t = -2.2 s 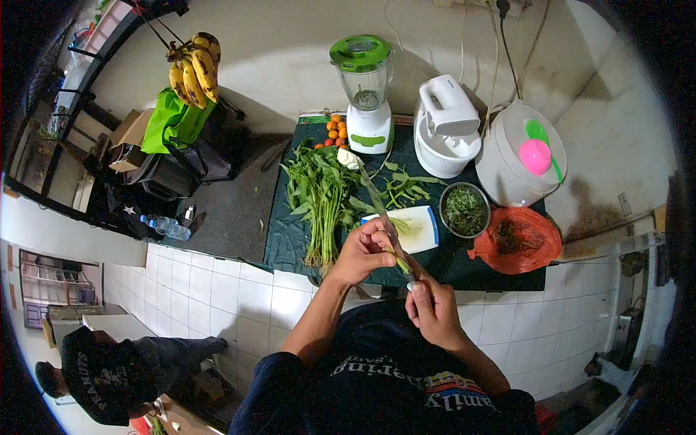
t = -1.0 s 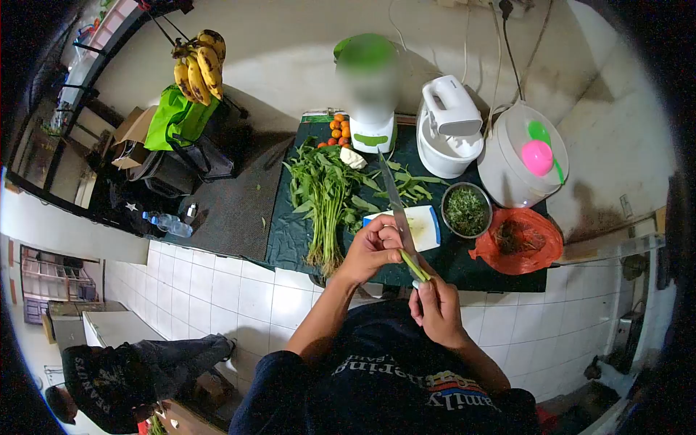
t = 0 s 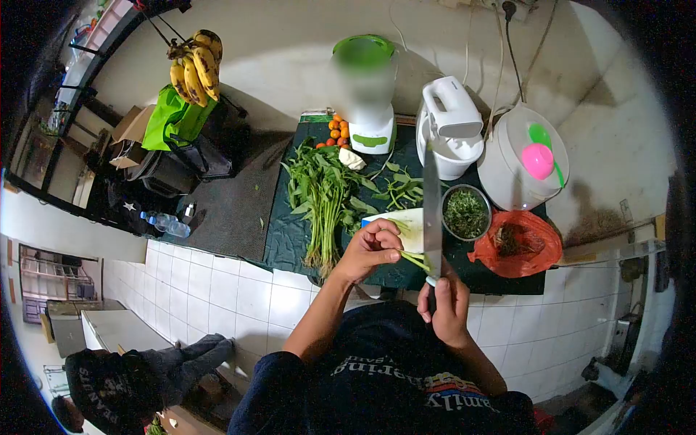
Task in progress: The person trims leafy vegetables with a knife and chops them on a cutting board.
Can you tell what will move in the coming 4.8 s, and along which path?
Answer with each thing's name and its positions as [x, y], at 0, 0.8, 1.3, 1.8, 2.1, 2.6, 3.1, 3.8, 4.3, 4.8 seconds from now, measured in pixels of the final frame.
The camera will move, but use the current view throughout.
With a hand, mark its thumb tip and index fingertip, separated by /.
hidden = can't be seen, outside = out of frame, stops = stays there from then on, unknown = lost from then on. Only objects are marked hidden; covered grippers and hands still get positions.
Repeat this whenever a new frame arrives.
long kitchen knife with black handle: [433, 223] [460, 220] [440, 215] [410, 203] [411, 202] [412, 206] [402, 208] [397, 212] [392, 219] [382, 222]
short green vegetable stem: [412, 259] [391, 230] hidden hidden hidden hidden hidden hidden hidden hidden
short green vegetable stem: hidden hidden [396, 223] [399, 219] [400, 219] [403, 226] [396, 234] [392, 236] [387, 241] [381, 238]
left hand: [398, 256]/[396, 232] [389, 241]/[387, 234] [398, 225]/[396, 220] [399, 225]/[393, 217] [400, 227]/[394, 219] [398, 232]/[395, 223] [389, 228]/[395, 225] [385, 235]/[391, 229] [381, 242]/[385, 233] [380, 240]/[386, 209]
right hand: [443, 277]/[429, 252] [460, 264]/[452, 245] [447, 258]/[438, 241] [425, 242]/[408, 229] [424, 245]/[404, 235] [426, 249]/[404, 239] [418, 255]/[397, 241] [415, 262]/[396, 243] [411, 270]/[395, 248] [403, 273]/[395, 245]

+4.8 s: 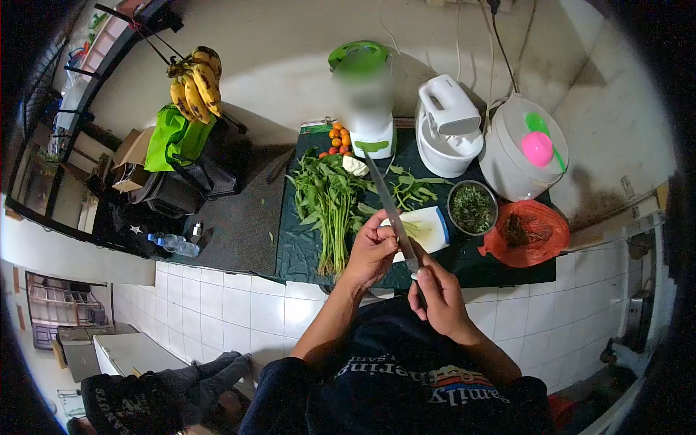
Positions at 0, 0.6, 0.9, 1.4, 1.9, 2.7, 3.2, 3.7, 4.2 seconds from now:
long kitchen knife with black handle: [396, 222] [396, 214] [404, 212] [402, 214] [394, 224] [383, 239] [383, 230] [398, 220] [403, 205]
short green vegetable stem: [396, 238] [396, 232] [399, 228] [401, 228] [396, 233] [382, 242] [379, 237] [394, 226] [398, 211]
left hand: [395, 240]/[398, 209] [391, 231]/[399, 207] [394, 228]/[396, 211] [396, 229]/[401, 208] [391, 235]/[399, 212] [368, 227]/[384, 214] [366, 229]/[386, 219] [390, 227]/[392, 220] [393, 211]/[396, 200]
right hand: [421, 270]/[410, 244] [420, 263]/[410, 234] [426, 255]/[413, 231] [422, 260]/[414, 233] unknown

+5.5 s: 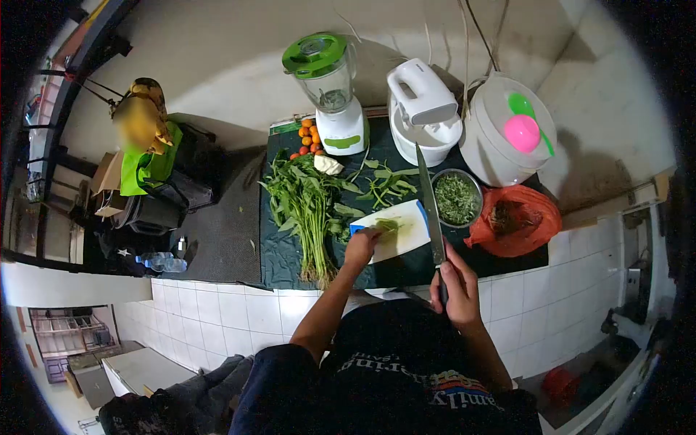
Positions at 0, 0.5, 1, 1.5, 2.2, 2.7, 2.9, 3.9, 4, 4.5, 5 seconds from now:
long kitchen knife with black handle: [433, 220] [435, 225] [424, 222] [389, 220] [386, 226] [370, 229] [368, 232] [363, 240] stops
short green vegetable stem: hidden [382, 231] [386, 235] [385, 232] [380, 236] [372, 236] [368, 239] [356, 244] stops
left hand: [378, 238]/[380, 232] [381, 243]/[383, 238] [385, 244]/[385, 237] [385, 248]/[380, 236] [373, 230]/[376, 225] [359, 225]/[366, 214] [353, 226]/[365, 216] [346, 242]/[354, 236] [346, 242]/[354, 237] [344, 245]/[357, 243] [343, 249]/[356, 244]
right hand: [446, 265]/[439, 240] [447, 268]/[442, 242] [436, 263]/[431, 239] [410, 258]/[394, 238] [406, 263]/[390, 244] [398, 272]/[381, 252] [395, 274]/[379, 257] [395, 289]/[375, 266] [395, 288]/[375, 266] [393, 291]/[375, 266] [394, 294]/[375, 267]

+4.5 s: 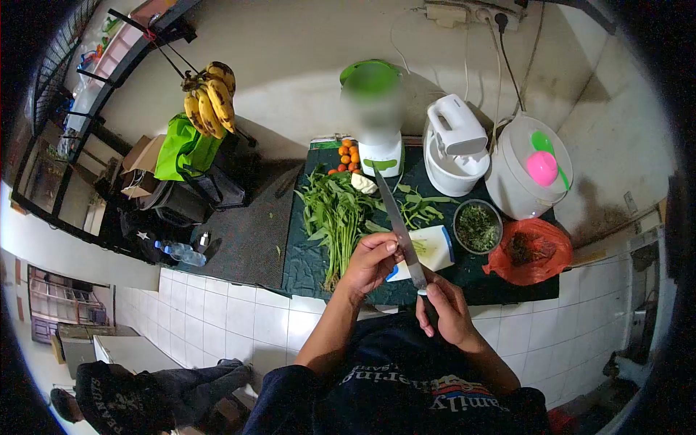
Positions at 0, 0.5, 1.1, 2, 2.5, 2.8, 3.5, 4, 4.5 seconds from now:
long kitchen knife with black handle: [405, 239] [404, 240] [396, 249] [402, 250] [401, 250] [391, 254] [386, 259] [383, 256] [378, 264]
short green vegetable stem: [397, 246] [396, 248] [390, 251] [395, 247] [395, 253] [387, 255] [382, 252] [380, 254] [373, 252]
left hand: [388, 243]/[399, 243] [386, 247]/[397, 245] [387, 251]/[393, 242] [388, 245]/[395, 224] [390, 251]/[395, 247] [385, 251]/[390, 251] [381, 257]/[380, 264] [378, 262]/[385, 250] [371, 262]/[378, 236]
right hand: [430, 285]/[413, 264] [430, 287]/[413, 265] [424, 291]/[408, 272] [426, 286]/[409, 279] [424, 288]/[416, 303] [417, 291]/[403, 276] [410, 293]/[398, 273] [409, 291]/[395, 273] [398, 295]/[389, 271]

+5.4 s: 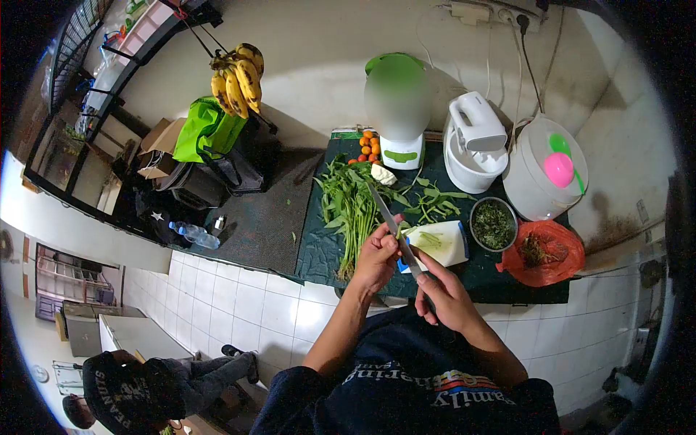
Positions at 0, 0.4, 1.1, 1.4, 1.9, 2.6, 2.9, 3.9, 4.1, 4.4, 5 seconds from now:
long kitchen knife with black handle: [400, 241] [400, 246] [471, 240] [475, 245] [477, 246] [476, 242] [474, 246] [451, 215] [449, 214] [448, 213] [437, 219]
short green vegetable stem: [398, 233] [397, 224] [427, 242] hidden hidden hidden hidden hidden hidden hidden hidden
short green vegetable stem: hidden hidden hidden hidden hidden [428, 198] [431, 202] [438, 229] [437, 231] [437, 233] [430, 237]
left hand: [394, 239]/[400, 217] [387, 233]/[399, 216] [424, 249]/[422, 243] [426, 246]/[428, 239] [427, 236]/[434, 231] [429, 207]/[428, 203] [430, 209]/[432, 201] [440, 235]/[438, 224] [440, 242]/[438, 229] [439, 242]/[437, 231] [429, 241]/[426, 234]
right hand: [421, 278]/[415, 251] [419, 281]/[414, 254] [480, 266]/[477, 248] [482, 270]/[480, 253] [483, 264]/[481, 247] [481, 265]/[481, 253] [478, 263]/[478, 247] [471, 254]/[450, 235] [470, 257]/[449, 237] [469, 257]/[448, 236] [460, 262]/[440, 240]

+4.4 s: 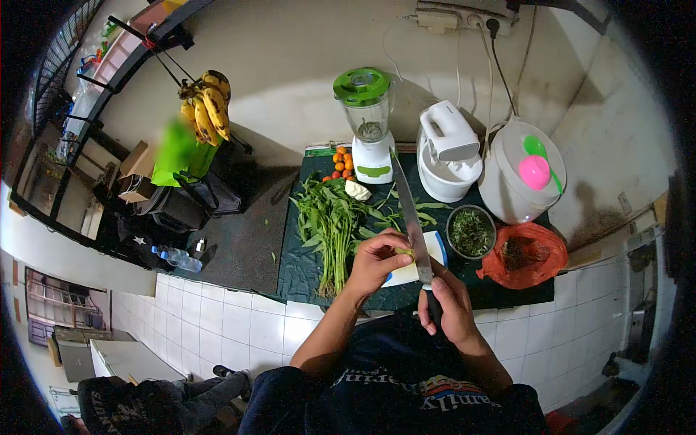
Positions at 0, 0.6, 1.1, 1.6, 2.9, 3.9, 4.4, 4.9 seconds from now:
long kitchen knife with black handle: [415, 234] [404, 240] [395, 245] [387, 252] [382, 257] [392, 258] [383, 258] [384, 256]
short green vegetable stem: [407, 252] [400, 257] [397, 264] [393, 268] [392, 282] [401, 282] [400, 290] [401, 291]
left hand: [409, 261]/[407, 250] [399, 260]/[396, 254] [397, 268]/[384, 237] [395, 277]/[380, 233] [387, 280]/[390, 272] [390, 274]/[376, 250] [388, 279]/[375, 252] [389, 277]/[378, 245]
right hand: [438, 277]/[417, 256] [429, 282]/[409, 260] [419, 292]/[407, 266] [412, 297]/[400, 270] [413, 304]/[398, 277] [418, 308]/[405, 280] [409, 309]/[396, 282] [409, 304]/[395, 278]

